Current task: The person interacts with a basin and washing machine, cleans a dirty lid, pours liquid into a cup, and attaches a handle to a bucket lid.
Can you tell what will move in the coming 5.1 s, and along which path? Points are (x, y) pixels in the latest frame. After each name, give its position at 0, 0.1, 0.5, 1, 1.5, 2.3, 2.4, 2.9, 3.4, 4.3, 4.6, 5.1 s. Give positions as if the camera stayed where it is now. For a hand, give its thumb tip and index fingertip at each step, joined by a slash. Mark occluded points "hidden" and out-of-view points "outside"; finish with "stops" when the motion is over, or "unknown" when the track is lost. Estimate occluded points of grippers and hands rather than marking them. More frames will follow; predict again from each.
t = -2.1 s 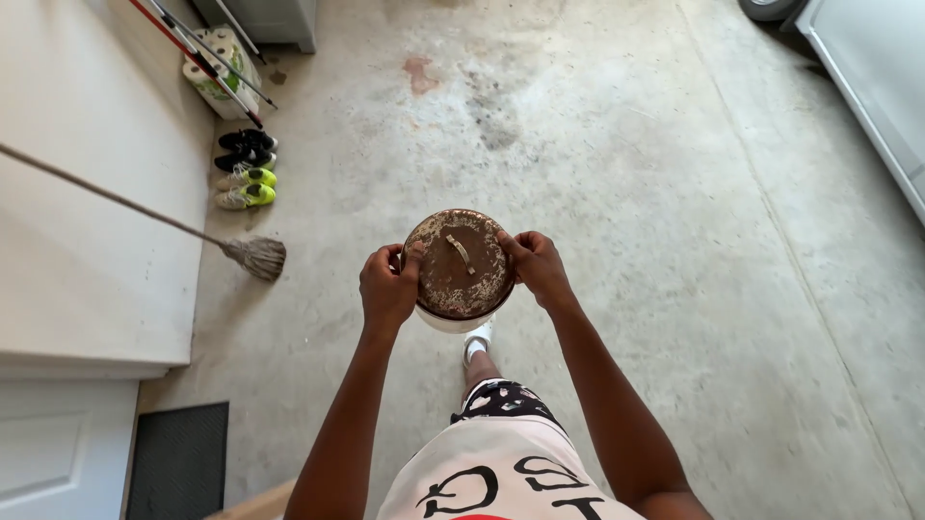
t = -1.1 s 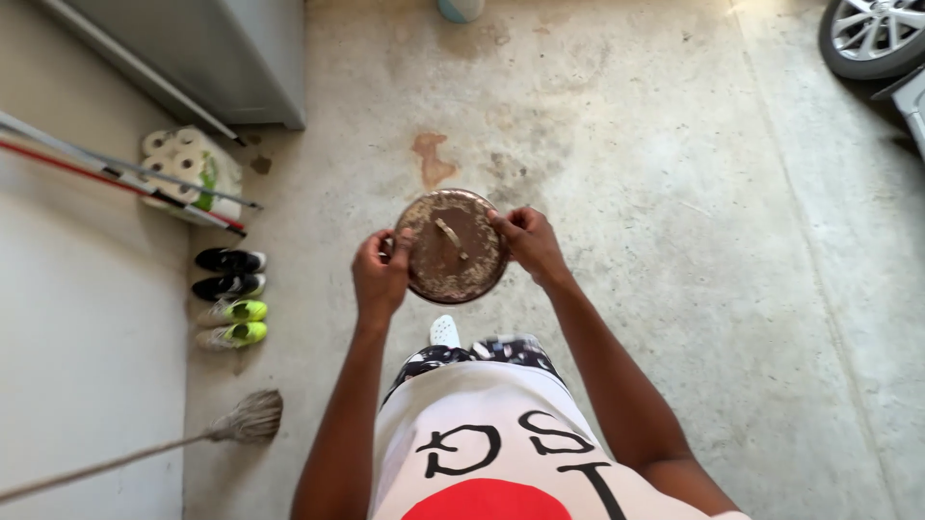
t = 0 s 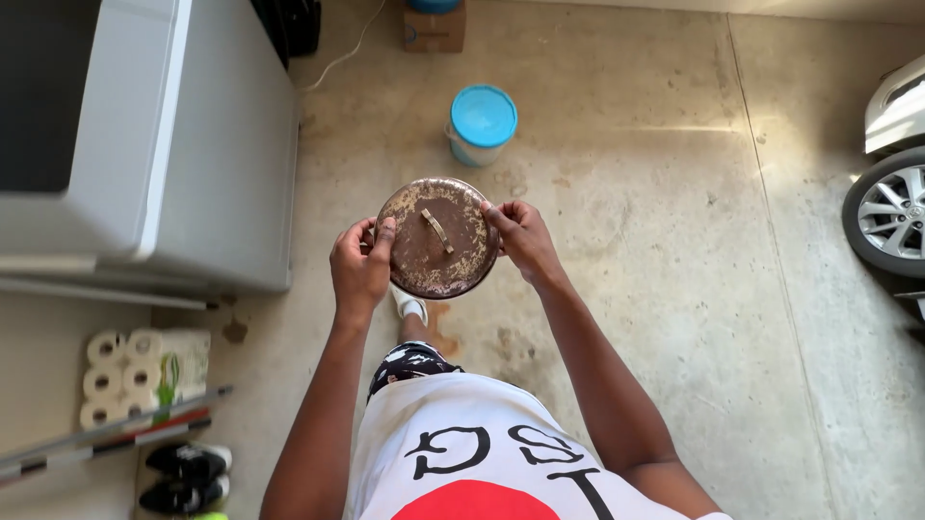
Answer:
white pot with rusty brown lid: (438, 238) (436, 179) outside outside outside outside outside outside outside outside stops
left hand: (390, 220)/(379, 222) (391, 170)/(379, 175) outside/(387, 4) outside outside outside outside outside/(415, 2) outside/(420, 7) outside outside outside
right hand: (486, 202)/(490, 217) (484, 156)/(487, 174) outside/(481, 17) outside outside outside outside outside outside/(459, 5) outside outside (463, 2)/(464, 8)

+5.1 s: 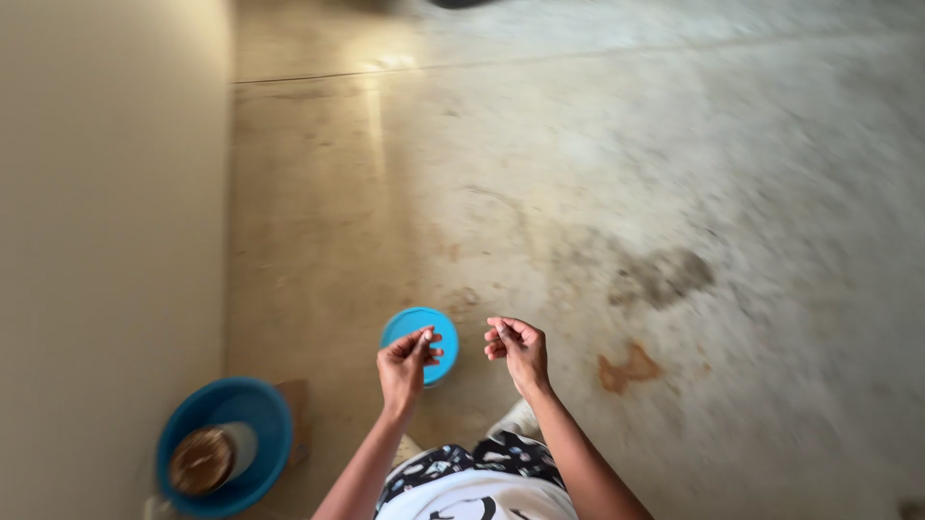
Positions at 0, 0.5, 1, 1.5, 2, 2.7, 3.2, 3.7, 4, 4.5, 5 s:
left hand: (427, 333)/(434, 330) (578, 322)/(578, 317) (725, 230)/(725, 226) outside outside outside outside outside outside outside outside
right hand: (500, 322)/(490, 322) (632, 345)/(634, 340) (755, 269)/(757, 266) outside outside outside outside outside outside outside outside

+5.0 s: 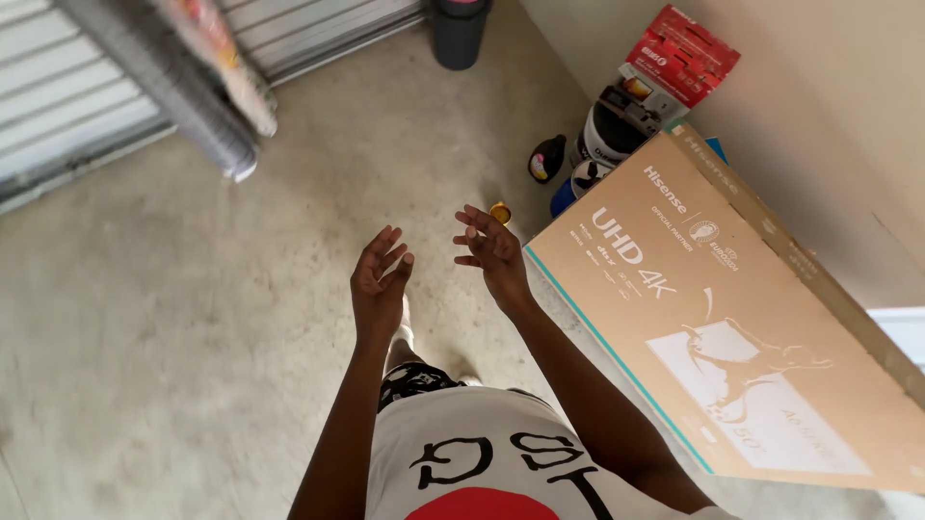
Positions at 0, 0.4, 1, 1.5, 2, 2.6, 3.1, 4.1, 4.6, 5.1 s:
stained yellow mug: (500, 214) (500, 214) (500, 214) (500, 214) (500, 214) (500, 214) (500, 214) (565, 184) (583, 185) (579, 192)
black plastic bottle: (546, 159) (546, 159) (546, 159) (546, 159) (546, 159) (546, 159) (546, 159) (546, 159) (580, 165) (568, 165)
left hand: (412, 257)/(393, 230) (421, 101)/(413, 79) outside (633, 10)/(644, 8) (646, 46)/(662, 54) (546, 163)/(559, 166) (509, 208)/(521, 215) (579, 154)/(593, 140) (593, 161)/(603, 148) (589, 155)/(600, 142)
right hand: (470, 229)/(466, 207) (478, 76)/(483, 73) outside/(587, 4) (661, 25)/(662, 43) (649, 76)/(647, 99) (544, 183)/(548, 193) (504, 215)/(517, 217) (563, 175)/(567, 171) (579, 179)/(585, 174) (572, 181)/(580, 175)

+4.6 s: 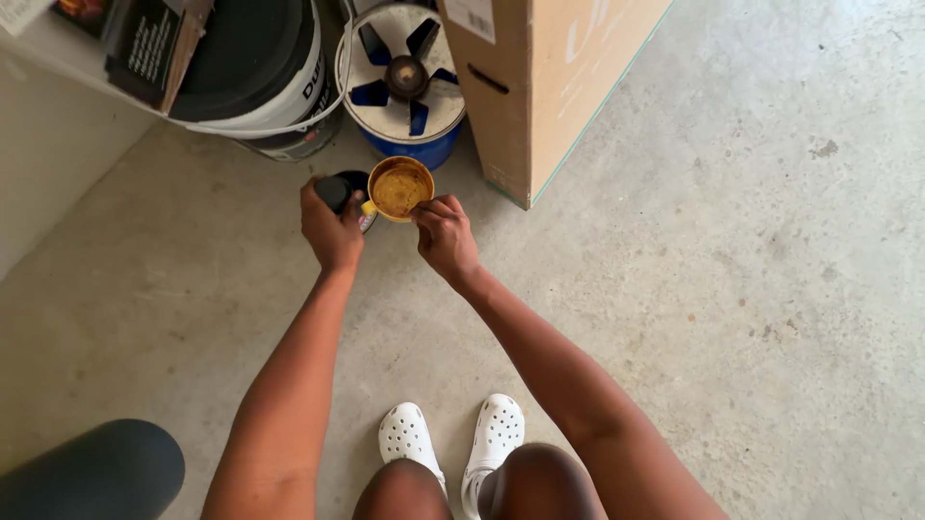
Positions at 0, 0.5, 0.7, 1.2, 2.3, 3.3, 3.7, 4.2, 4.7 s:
stained yellow mug: (400, 189) (463, 220) (561, 284) outside outside outside outside outside outside
black plastic bottle: (347, 198) (394, 263) (490, 346) (877, 504) outside outside outside outside outside
left hand: (359, 193)/(323, 175) (417, 255)/(366, 232) (523, 355)/(462, 313) outside outside outside outside outside outside
right hand: (423, 222)/(409, 212) (498, 279)/(482, 267) (619, 386)/(609, 367) outside outside outside outside outside outside

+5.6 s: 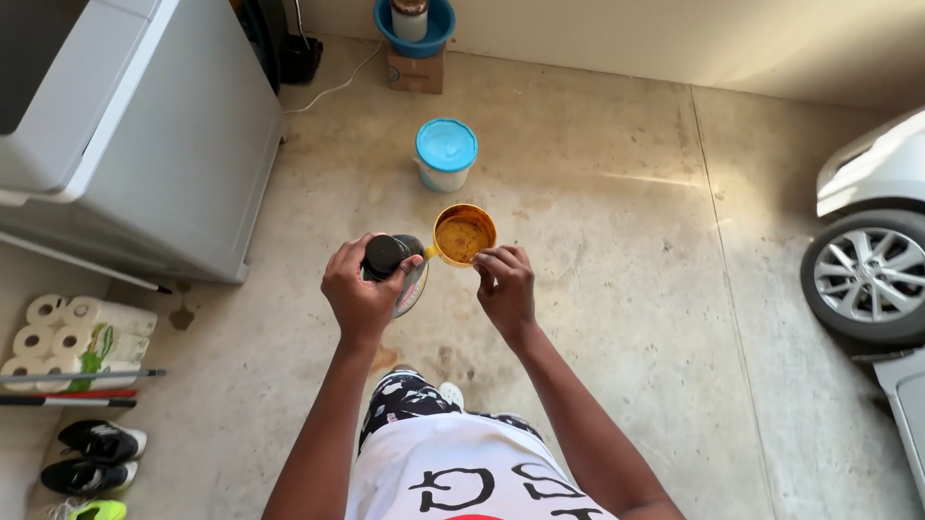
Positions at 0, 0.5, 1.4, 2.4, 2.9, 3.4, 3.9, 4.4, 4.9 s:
stained yellow mug: (465, 235) outside outside outside outside outside outside outside outside
black plastic bottle: (396, 269) outside outside outside outside outside outside stops
left hand: (417, 257)/(382, 240) (468, 82)/(441, 68) outside outside (465, 28)/(448, 19) (455, 44)/(443, 39) (421, 58)/(413, 63) (431, 64)/(424, 67) (444, 19)/(435, 22)
right hand: (482, 266)/(475, 257) (510, 120)/(505, 110) outside (491, 23)/(488, 18) (485, 38)/(482, 32) (479, 48)/(475, 43) (444, 60)/(443, 56) (452, 66)/(451, 61) (457, 9)/outside

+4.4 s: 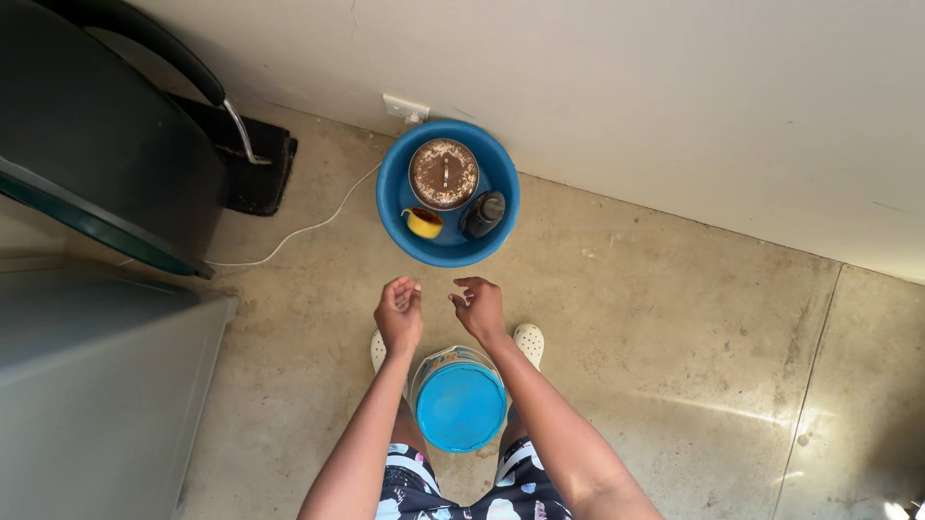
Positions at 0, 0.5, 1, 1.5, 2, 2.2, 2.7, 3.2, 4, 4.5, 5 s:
left hand: (416, 286)/(406, 277) (411, 370)/(401, 348) outside/(371, 509) outside outside outside outside outside outside outside outside
right hand: (451, 298)/(455, 281) (430, 402)/(431, 366) outside outside outside outside outside outside outside outside outside

